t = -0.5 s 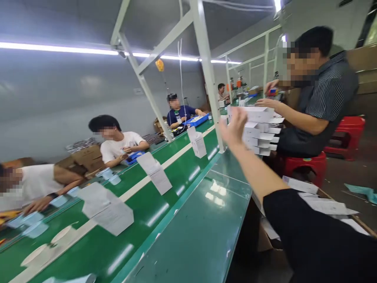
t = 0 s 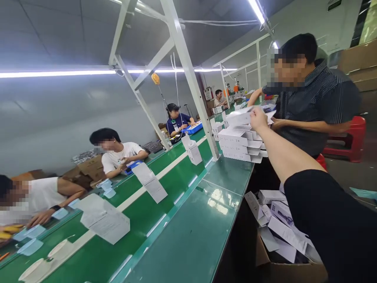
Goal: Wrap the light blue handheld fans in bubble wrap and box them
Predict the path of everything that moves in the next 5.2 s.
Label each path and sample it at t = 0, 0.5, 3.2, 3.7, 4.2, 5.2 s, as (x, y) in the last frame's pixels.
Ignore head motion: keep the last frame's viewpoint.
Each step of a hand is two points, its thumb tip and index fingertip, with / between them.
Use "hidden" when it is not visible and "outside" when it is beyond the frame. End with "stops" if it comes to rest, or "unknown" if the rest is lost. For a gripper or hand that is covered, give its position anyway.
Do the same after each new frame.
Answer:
white fan box: (244, 118) outside outside stops
right hand: (249, 116)/(247, 117) (159, 263)/(162, 274) outside unknown

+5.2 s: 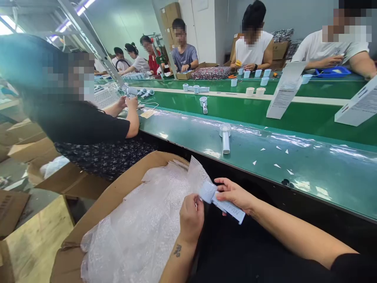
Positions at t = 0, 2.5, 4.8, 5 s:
light blue handheld fan: (221, 201) (374, 93) hidden hidden
bubble wrap bag: (197, 177) outside hidden hidden
white fan box: hidden outside (276, 92) (276, 92)
light blue handheld fan: (204, 105) hidden hidden (227, 108)
left hand: (195, 198)/(198, 195) outside/(353, 94) (177, 174)/(176, 179) (164, 157)/(160, 160)
right hand: (216, 197)/(216, 185) outside unknown

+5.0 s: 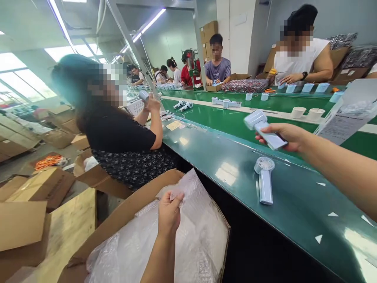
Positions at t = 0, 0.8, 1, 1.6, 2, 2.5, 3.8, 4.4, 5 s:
light blue handheld fan: (264, 130) outside outside hidden hidden hidden outside hidden hidden
bubble wrap bag: (190, 197) (273, 215) (331, 228) outside outside hidden outside hidden hidden
left hand: (184, 193)/(178, 192) (303, 267)/(290, 266) outside outside outside unknown
right hand: (261, 136)/(258, 137) outside/(329, 277) unknown

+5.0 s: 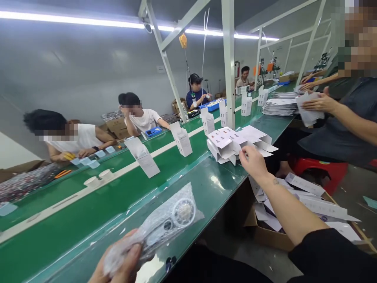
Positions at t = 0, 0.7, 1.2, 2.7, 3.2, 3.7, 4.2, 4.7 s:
light blue handheld fan: (163, 245) (116, 217) (150, 195) hidden hidden hidden hidden hidden
bubble wrap bag: (162, 248) (116, 217) (150, 195) hidden hidden hidden hidden hidden
white fan box: (243, 144) (162, 207) (168, 209) (123, 174) stops
light blue handheld fan: outside outside outside outside outside (145, 274) (159, 279) outside
bubble wrap bag: hidden hidden hidden hidden outside outside (108, 261) (137, 255)
right hand: (242, 151)/(240, 151) (140, 186)/(133, 179) (163, 210)/(162, 185) outside outside (157, 269)/(144, 253) (161, 279)/(152, 257) outside/(153, 254)

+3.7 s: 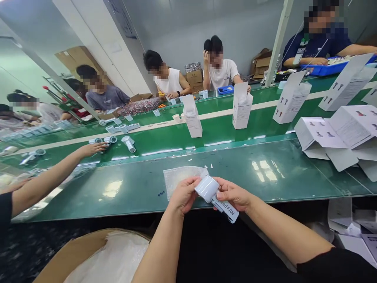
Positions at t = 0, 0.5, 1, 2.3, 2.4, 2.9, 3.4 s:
light blue handheld fan: (216, 197) (223, 206) (227, 219) (230, 218) (232, 222) (240, 264) (244, 282)
bubble wrap bag: (183, 180) (188, 170) (204, 179) (194, 190) (201, 188) (197, 220) (232, 265)
left hand: (203, 181)/(204, 183) (202, 193)/(206, 181) (207, 187)/(212, 190) (216, 218)/(222, 218) (212, 216)/(219, 217) (221, 261)/(229, 255) (232, 272)/(239, 267)
right hand: (217, 199)/(206, 181) (217, 206)/(210, 187) (229, 226)/(214, 187) (222, 208)/(225, 198) (224, 203)/(228, 199) (237, 235)/(241, 243) (250, 265)/(255, 272)

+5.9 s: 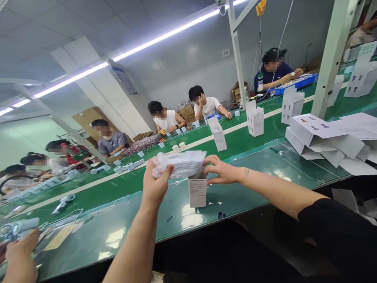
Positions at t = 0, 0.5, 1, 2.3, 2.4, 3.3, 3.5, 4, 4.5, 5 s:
light blue handheld fan: (180, 165) (173, 176) (185, 177) hidden hidden hidden hidden hidden hidden hidden
bubble wrap bag: (180, 165) (173, 176) (185, 177) hidden hidden hidden hidden hidden hidden hidden
white fan box: (198, 189) (192, 197) (193, 197) (184, 152) stops
light blue handheld fan: hidden hidden hidden (154, 194) (172, 203) outside outside outside outside outside
left hand: (172, 165)/(166, 160) (161, 172)/(168, 163) (185, 187)/(184, 174) (149, 198)/(147, 198) (161, 226)/(161, 223) outside outside outside outside outside
right hand: (207, 186)/(205, 177) (195, 199)/(190, 181) (194, 198)/(188, 178) (174, 163)/(178, 167) (161, 199)/(161, 207) outside outside outside outside outside

